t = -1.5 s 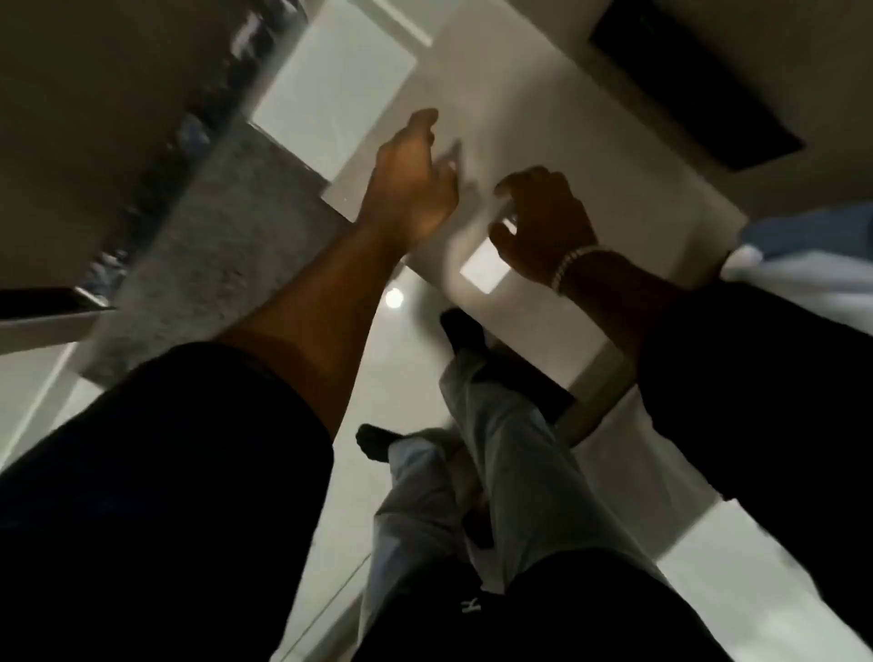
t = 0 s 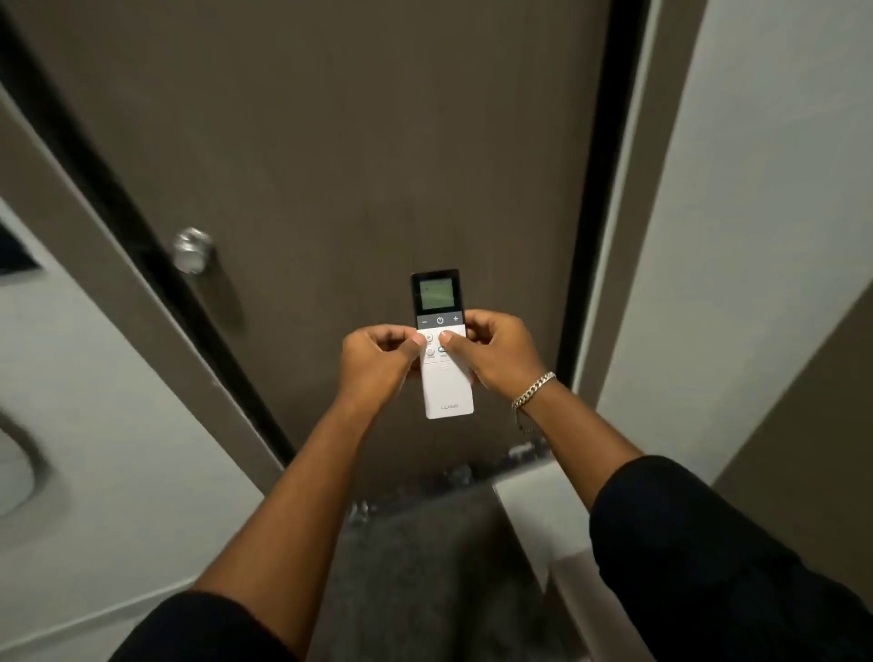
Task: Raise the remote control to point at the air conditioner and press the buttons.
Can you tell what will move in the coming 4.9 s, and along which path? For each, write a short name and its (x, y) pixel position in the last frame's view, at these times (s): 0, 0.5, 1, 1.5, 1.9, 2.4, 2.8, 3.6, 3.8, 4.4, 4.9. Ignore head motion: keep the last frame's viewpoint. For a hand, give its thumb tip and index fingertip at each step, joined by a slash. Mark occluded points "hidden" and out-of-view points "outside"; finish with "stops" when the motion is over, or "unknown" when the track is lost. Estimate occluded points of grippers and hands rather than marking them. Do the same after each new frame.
white remote control with black display: (442, 344) outside outside hidden hidden hidden hidden hidden hidden hidden hidden
left hand: (413, 332)/(418, 334) outside outside outside outside unknown
right hand: (439, 329)/(437, 320) outside outside outside outside outside unknown

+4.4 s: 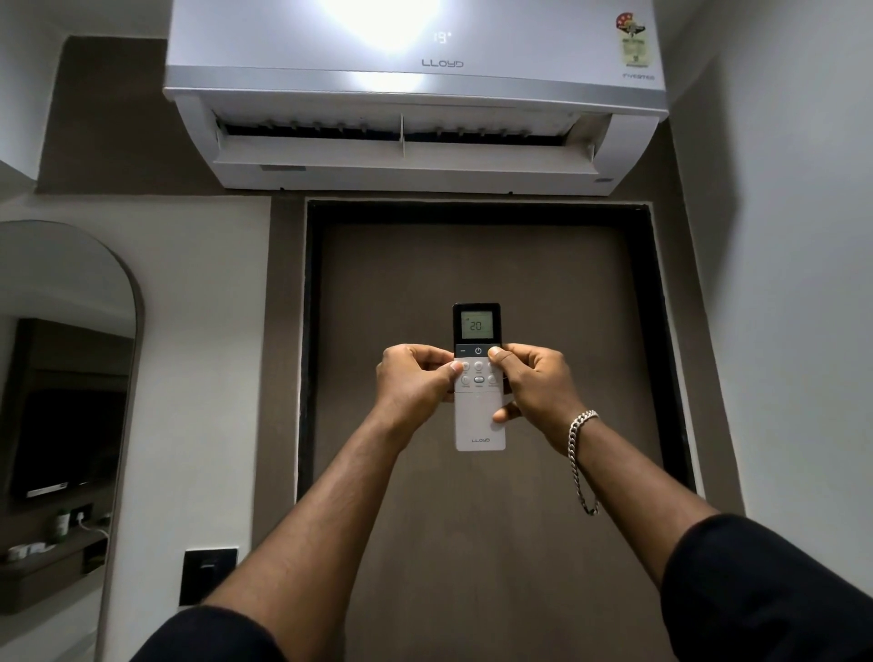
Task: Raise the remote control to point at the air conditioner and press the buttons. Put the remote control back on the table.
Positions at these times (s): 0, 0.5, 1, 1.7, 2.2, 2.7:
white remote control with black display: (479, 377) (477, 377) (481, 384) (622, 636) outside hidden
left hand: (461, 365)/(455, 364) (459, 364)/(454, 365) (463, 371)/(458, 372) (598, 622)/(600, 624) outside unknown
right hand: (491, 350)/(486, 363) (490, 350)/(484, 362) (495, 357)/(488, 370) (636, 614)/(637, 636) outside unknown

